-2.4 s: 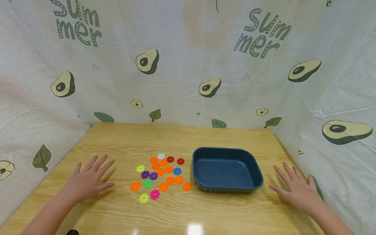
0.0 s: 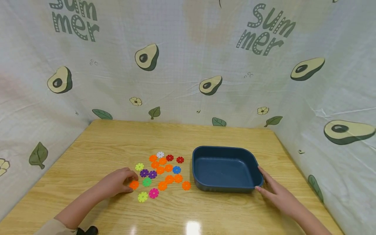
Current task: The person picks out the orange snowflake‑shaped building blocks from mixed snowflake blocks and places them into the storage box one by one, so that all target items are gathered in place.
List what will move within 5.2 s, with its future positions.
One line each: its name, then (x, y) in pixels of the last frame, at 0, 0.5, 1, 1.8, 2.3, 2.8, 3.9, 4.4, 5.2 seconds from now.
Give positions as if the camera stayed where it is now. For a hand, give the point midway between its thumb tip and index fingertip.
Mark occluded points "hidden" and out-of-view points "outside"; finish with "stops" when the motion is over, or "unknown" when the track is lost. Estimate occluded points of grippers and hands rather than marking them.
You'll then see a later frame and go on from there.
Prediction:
orange snowflake block: (134, 185) (133, 185) (135, 184) (151, 177) (173, 173) (193, 171) (222, 159) (229, 156) (238, 153)
left hand: (134, 190) (134, 190) (135, 190) (152, 182) (174, 179) (195, 175) (225, 163) (233, 159) (242, 157)

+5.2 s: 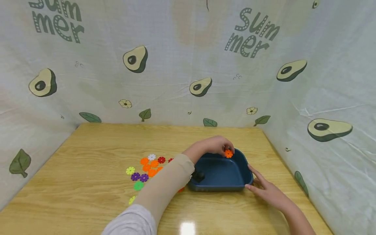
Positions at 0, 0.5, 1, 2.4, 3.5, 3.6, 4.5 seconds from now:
orange snowflake block: (229, 153) (229, 159) (229, 161) (229, 166) stops
left hand: (232, 157) (233, 162) (233, 164) (234, 167) (226, 169) (222, 171) (193, 186)

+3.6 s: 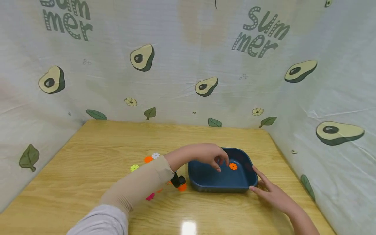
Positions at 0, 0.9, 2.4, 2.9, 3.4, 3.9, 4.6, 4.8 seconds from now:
orange snowflake block: hidden (158, 187) (158, 187) (158, 187) (159, 187) (161, 183) (182, 171) (188, 169)
left hand: (227, 171) (197, 186) (159, 193) (158, 193) (160, 193) (162, 191) (185, 178) (191, 176)

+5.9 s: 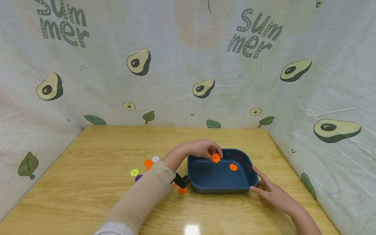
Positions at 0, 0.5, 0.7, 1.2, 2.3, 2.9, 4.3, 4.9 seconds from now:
orange snowflake block: (216, 158) (225, 155) (227, 154) (231, 158) (226, 166) stops
left hand: (219, 162) (229, 158) (231, 158) (235, 163) (229, 169) (229, 169) (229, 164) (208, 173)

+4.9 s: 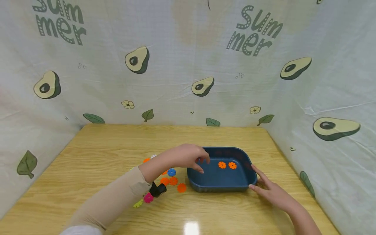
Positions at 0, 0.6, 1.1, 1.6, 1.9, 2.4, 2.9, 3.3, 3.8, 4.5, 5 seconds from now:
orange snowflake block: (165, 181) (165, 181) (165, 181) (165, 181) (165, 181) (165, 183) (165, 182) (170, 175) (186, 167) (206, 157) (215, 154)
left hand: (207, 172) (184, 181) (171, 186) (166, 187) (165, 187) (165, 188) (165, 187) (171, 179) (188, 172) (209, 161) (217, 158)

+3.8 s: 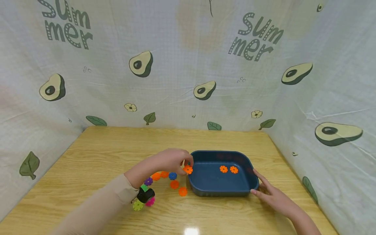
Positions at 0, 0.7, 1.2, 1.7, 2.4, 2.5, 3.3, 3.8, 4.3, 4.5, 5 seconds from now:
orange snowflake block: (188, 170) (208, 160) (216, 157) (223, 156) (226, 163) (225, 163) (219, 166) (216, 167) stops
left hand: (189, 175) (210, 164) (219, 161) (226, 160) (228, 167) (227, 167) (219, 167) stops

